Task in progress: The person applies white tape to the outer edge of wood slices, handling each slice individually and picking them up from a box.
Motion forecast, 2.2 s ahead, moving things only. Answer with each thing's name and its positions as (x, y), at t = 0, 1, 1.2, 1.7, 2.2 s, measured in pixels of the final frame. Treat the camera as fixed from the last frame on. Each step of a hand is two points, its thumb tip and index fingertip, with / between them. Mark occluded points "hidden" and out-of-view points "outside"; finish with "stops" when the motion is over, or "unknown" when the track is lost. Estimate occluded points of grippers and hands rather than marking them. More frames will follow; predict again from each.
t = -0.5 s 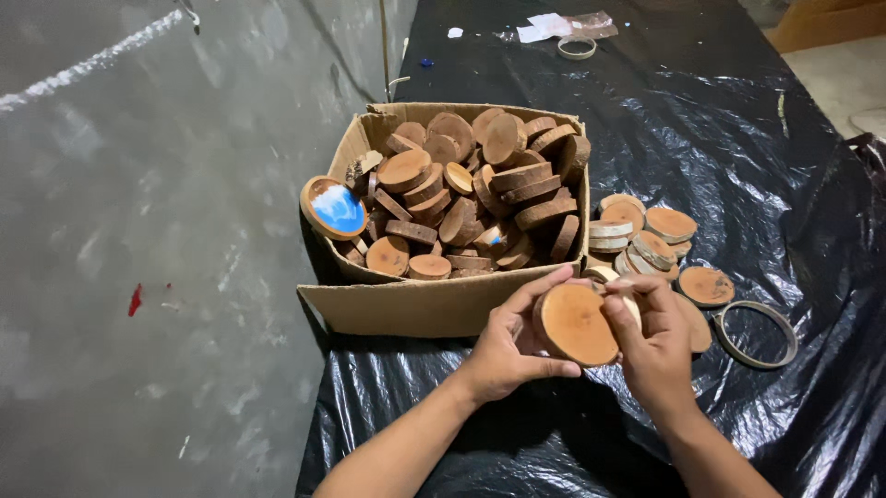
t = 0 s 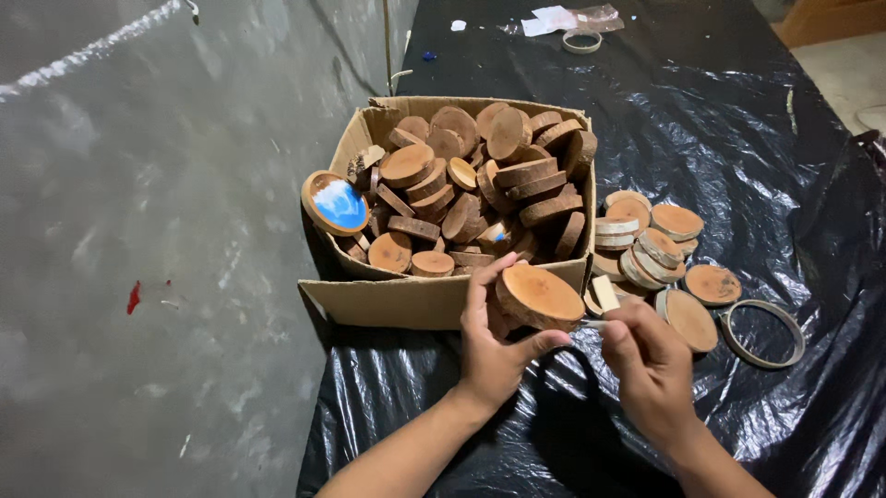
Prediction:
right hand: (611, 327)/(598, 343) (592, 330)/(585, 347) stops

